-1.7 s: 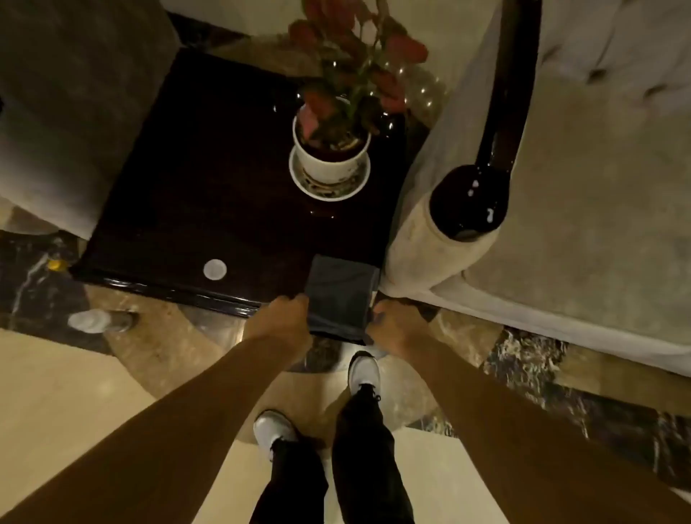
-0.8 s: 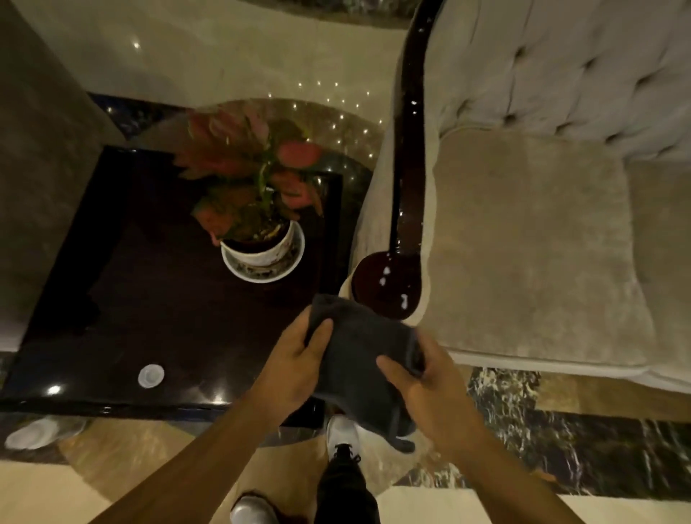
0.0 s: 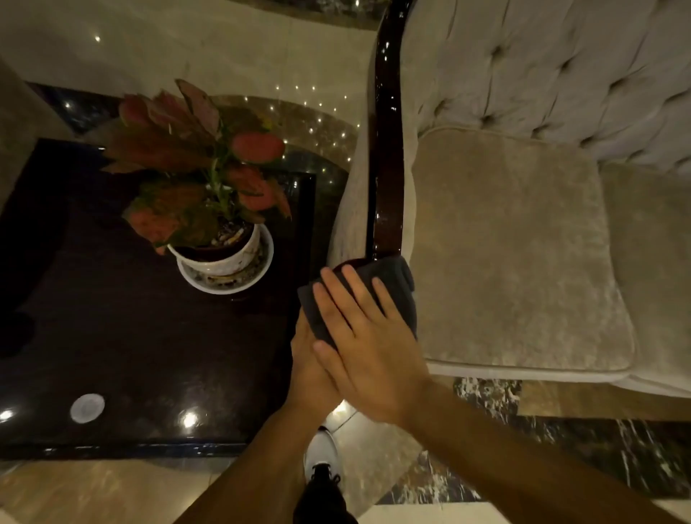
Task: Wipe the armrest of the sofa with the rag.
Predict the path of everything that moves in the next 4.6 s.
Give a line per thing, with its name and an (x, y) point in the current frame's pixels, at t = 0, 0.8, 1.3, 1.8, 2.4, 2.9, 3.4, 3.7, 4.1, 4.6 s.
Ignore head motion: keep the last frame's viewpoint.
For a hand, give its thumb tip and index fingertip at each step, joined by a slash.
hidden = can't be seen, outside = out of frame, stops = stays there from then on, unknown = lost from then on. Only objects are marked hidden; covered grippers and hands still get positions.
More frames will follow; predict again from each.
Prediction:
dark gray rag: (362, 297) (358, 284) (358, 281) (365, 289) (387, 119) outside outside outside outside outside
left hand: (359, 341)/(338, 297) (356, 340)/(329, 304) (347, 352)/(330, 323) (340, 347)/(323, 300) (414, 215)/(378, 176) (401, 50)/(365, 18) outside outside outside outside
right hand: (315, 341)/(314, 290) (306, 322)/(302, 305) (342, 340)/(321, 325) (325, 287)/(337, 258) (351, 152)/(348, 99) outside outside outside outside outside

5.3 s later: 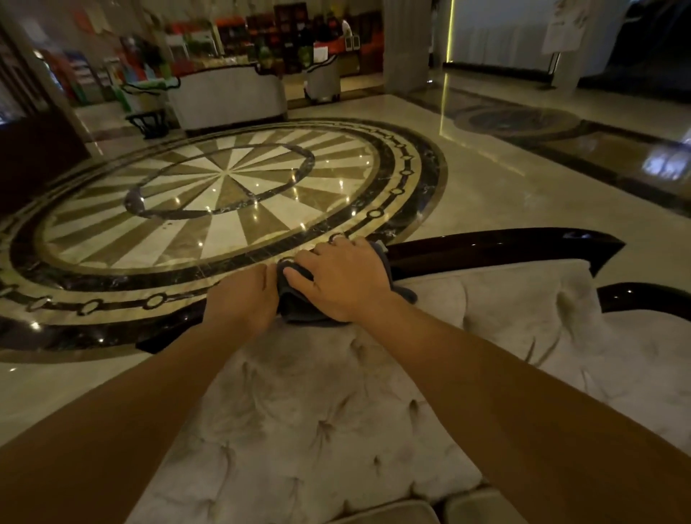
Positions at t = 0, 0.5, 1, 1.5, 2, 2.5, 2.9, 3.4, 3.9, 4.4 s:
dark gray rag: (329, 290) (472, 256) (564, 252) (562, 271) (638, 304) outside outside outside outside outside
left hand: (276, 263)/(275, 281) (390, 245)/(377, 258) (543, 226)/(518, 235) (597, 229)/(573, 239) (622, 281)/(611, 282) outside/(679, 295) outside outside outside outside
right hand: (288, 268)/(303, 263) (455, 226)/(460, 238) (560, 220)/(549, 234) (575, 265)/(557, 269) (621, 281)/(614, 289) outside outside outside outside outside

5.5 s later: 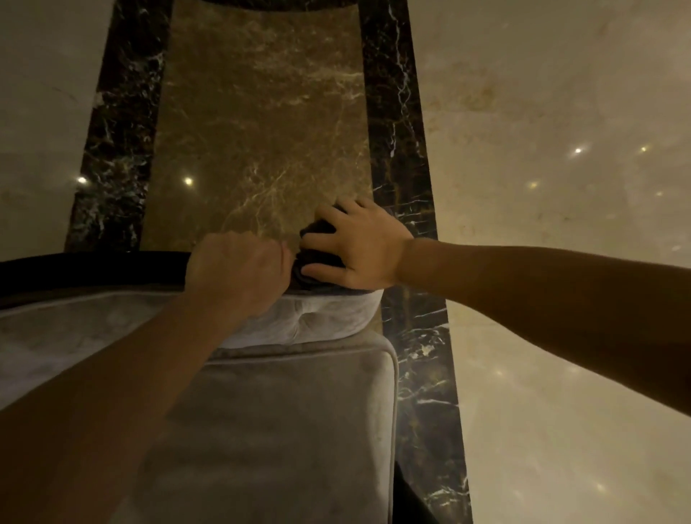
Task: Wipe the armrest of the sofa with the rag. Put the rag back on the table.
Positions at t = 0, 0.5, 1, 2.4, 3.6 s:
dark gray rag: (327, 248) (347, 241) outside hidden outside
left hand: (274, 255)/(261, 266) (281, 257)/(267, 259) outside unknown
right hand: (306, 265)/(304, 241) (295, 227)/(319, 229) outside unknown

